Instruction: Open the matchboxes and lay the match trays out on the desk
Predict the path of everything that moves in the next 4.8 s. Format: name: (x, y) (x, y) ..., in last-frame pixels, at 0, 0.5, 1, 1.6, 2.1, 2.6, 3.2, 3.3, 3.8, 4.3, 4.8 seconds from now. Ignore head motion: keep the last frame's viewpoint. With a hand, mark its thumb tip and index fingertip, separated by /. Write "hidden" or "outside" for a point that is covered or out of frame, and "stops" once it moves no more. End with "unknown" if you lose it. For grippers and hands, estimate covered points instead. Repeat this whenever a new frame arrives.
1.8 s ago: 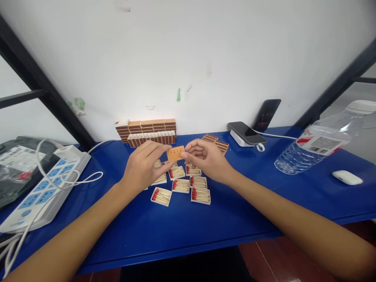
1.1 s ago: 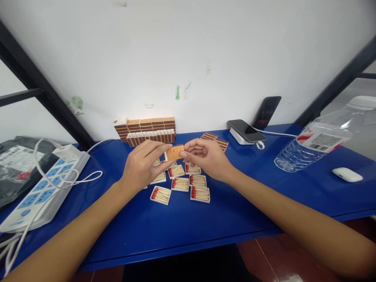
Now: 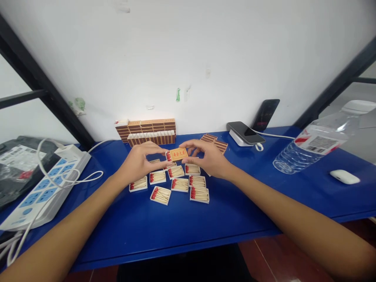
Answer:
orange matchbox sleeve: (179, 154) (187, 149) (188, 154) stops
orange matchbox sleeve: hidden hidden (212, 158) (182, 162) (175, 154) (176, 154) (188, 145) (188, 147) (188, 150) stops
orange matchbox sleeve: hidden hidden hidden hidden hidden hidden hidden hidden (213, 156) (213, 158) (207, 148)
white tray of matches: (168, 156) (153, 151) (152, 155) stops
white tray of matches: hidden hidden hidden hidden (165, 157) (167, 155) (166, 152) (166, 156) (154, 165) hidden hidden
left hand: (171, 165)/(170, 154) (153, 155)/(151, 150) (154, 156)/(151, 149) (179, 169)/(182, 149) (176, 163)/(175, 149) (175, 164)/(174, 146) (164, 159)/(161, 150) (165, 163)/(162, 154) (166, 173)/(167, 163) (164, 160)/(164, 157) (170, 162)/(169, 158)
right hand: (181, 161)/(179, 149) (189, 152)/(186, 145) (200, 147)/(205, 146) (184, 152)/(183, 156) (178, 157)/(184, 155) (180, 159)/(179, 150) (190, 150)/(190, 140) (191, 150)/(190, 141) (213, 159)/(222, 152) (215, 165)/(219, 156) (206, 153)/(210, 151)

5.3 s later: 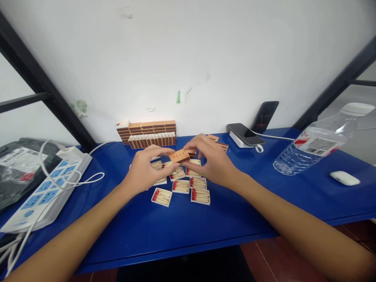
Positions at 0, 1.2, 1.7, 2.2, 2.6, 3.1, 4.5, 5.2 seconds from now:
orange matchbox sleeve: (179, 156) (184, 154) (184, 155) (189, 147) stops
orange matchbox sleeve: hidden hidden hidden hidden (212, 156) (212, 156) (176, 156) (178, 160)
white tray of matches: hidden (169, 157) (168, 158) (152, 158) (152, 166) stops
left hand: (178, 165)/(175, 154) (172, 164)/(171, 148) (172, 166)/(169, 155) (152, 165)/(151, 157) (152, 173)/(151, 163) (157, 155)/(151, 155) (177, 165)/(174, 149) (179, 173)/(177, 150)
right hand: (183, 163)/(184, 155) (185, 162)/(183, 150) (186, 162)/(183, 152) (190, 152)/(190, 146) (207, 139)/(209, 135) (210, 158)/(219, 154) (182, 160)/(185, 155) (181, 170)/(180, 152)

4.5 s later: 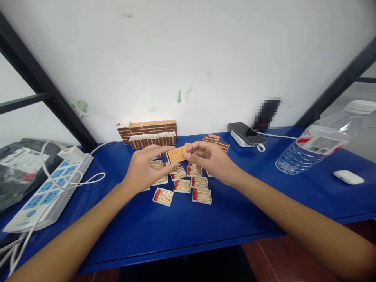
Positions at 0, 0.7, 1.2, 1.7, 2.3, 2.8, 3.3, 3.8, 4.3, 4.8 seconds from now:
orange matchbox sleeve: (177, 155) (180, 160) (196, 139) (198, 141) (193, 144) stops
orange matchbox sleeve: hidden hidden hidden hidden (219, 152) (218, 152) (207, 153) (180, 159) (183, 161) (182, 156)
white tray of matches: hidden (168, 163) (152, 154) (155, 174) (159, 178) stops
left hand: (178, 165)/(175, 149) (180, 173)/(178, 150) (160, 163)/(158, 153) (160, 185)/(162, 172) (165, 177)/(159, 170) (165, 160)/(158, 159) (171, 163)/(169, 148) (181, 168)/(177, 153) (178, 169)/(181, 153) (178, 168)/(174, 155)
right hand: (184, 160)/(186, 154) (183, 169)/(181, 152) (196, 145)/(198, 136) (199, 145)/(201, 138) (211, 145)/(217, 144) (220, 157)/(225, 153) (208, 150)/(209, 150) (184, 158)/(188, 157) (184, 152)/(186, 159) (188, 165)/(182, 147)

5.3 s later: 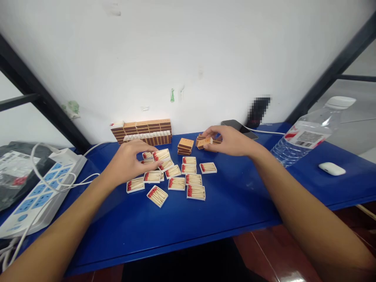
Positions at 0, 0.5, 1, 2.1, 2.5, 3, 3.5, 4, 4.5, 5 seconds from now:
orange matchbox sleeve: (204, 142) (202, 155) stops
orange matchbox sleeve: hidden hidden (217, 146) (176, 159) (173, 156) (178, 153) (183, 148) (219, 129) (203, 148) (201, 152)
white tray of matches: (162, 155) (150, 162) (134, 176) hidden hidden hidden (134, 183) stops
white tray of matches: hidden hidden hidden hidden (162, 158) (167, 157) (163, 154) (132, 159) (132, 164) (132, 163)
left hand: (161, 162)/(158, 153) (149, 170)/(149, 162) (130, 181)/(132, 173) (174, 167)/(172, 151) (172, 164)/(170, 151) (173, 165)/(169, 151) (162, 162)/(158, 154) (129, 165)/(128, 159) (130, 168)/(129, 164) (139, 149)/(132, 151)
right hand: (205, 147)/(203, 139) (209, 154)/(209, 145) (219, 152)/(222, 144) (182, 156)/(184, 151) (177, 156)/(183, 155) (182, 162)/(177, 148) (186, 155)/(183, 141) (215, 131)/(214, 124) (202, 151)/(201, 142) (219, 146)/(223, 142)

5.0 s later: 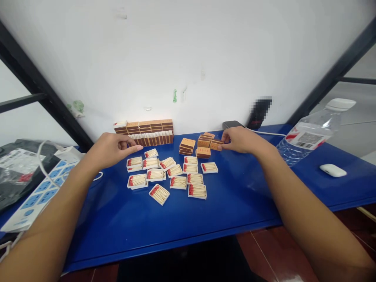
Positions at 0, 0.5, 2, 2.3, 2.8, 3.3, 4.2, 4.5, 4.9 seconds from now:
orange matchbox sleeve: (216, 146) (219, 147) (179, 157) (180, 152) (202, 133) (204, 148) stops
orange matchbox sleeve: hidden hidden hidden hidden hidden hidden (215, 144) (217, 140) (179, 159)
white tray of matches: hidden hidden hidden (168, 155) (167, 150) (157, 146) (152, 153) stops
left hand: (142, 148)/(135, 150) (155, 153)/(151, 151) (171, 162)/(179, 151) (174, 165)/(171, 149) (166, 158)/(161, 152) (155, 152)/(151, 148) (151, 151)/(147, 146) (152, 146)/(150, 141) (176, 167)/(179, 147)
right hand: (220, 146)/(224, 143) (222, 144)/(223, 141) (182, 150)/(184, 156) (183, 162)/(179, 147) (203, 143)/(204, 132) (204, 155)/(206, 146) (215, 142)/(220, 141) (219, 140)/(222, 138) (183, 156)/(184, 148)

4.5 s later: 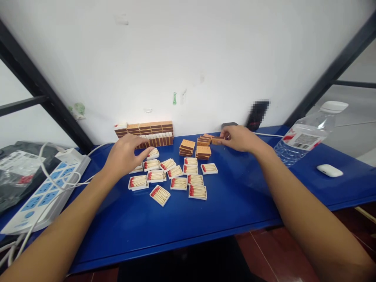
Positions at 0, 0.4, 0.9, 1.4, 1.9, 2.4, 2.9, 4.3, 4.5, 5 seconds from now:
orange matchbox sleeve: (187, 144) (187, 144) (187, 144) (187, 144) (187, 144) (187, 144) (187, 144) (187, 144) (186, 143) (177, 138)
orange matchbox sleeve: (217, 141) (180, 160) (175, 156) (177, 154) (191, 140) (204, 146) stops
white tray of matches: hidden hidden (164, 160) (166, 157) (161, 148) (141, 143) (137, 147) hidden (136, 157) (136, 157)
left hand: (153, 148)/(150, 143) (177, 168)/(180, 148) (174, 164)/(177, 150) (173, 165)/(171, 149) (161, 155)/(158, 146) (142, 147)/(138, 142) (138, 152)/(132, 148) (151, 147)/(149, 144) (145, 141)/(143, 141) (122, 140)/(121, 142)
right hand: (218, 141)/(222, 139) (184, 157)/(185, 149) (180, 159)/(185, 159) (180, 162)/(176, 146) (196, 146)/(192, 132) (207, 152)/(201, 142) (203, 157)/(198, 143) (191, 152)/(193, 141) (187, 156)/(188, 145) (181, 149)/(182, 143)

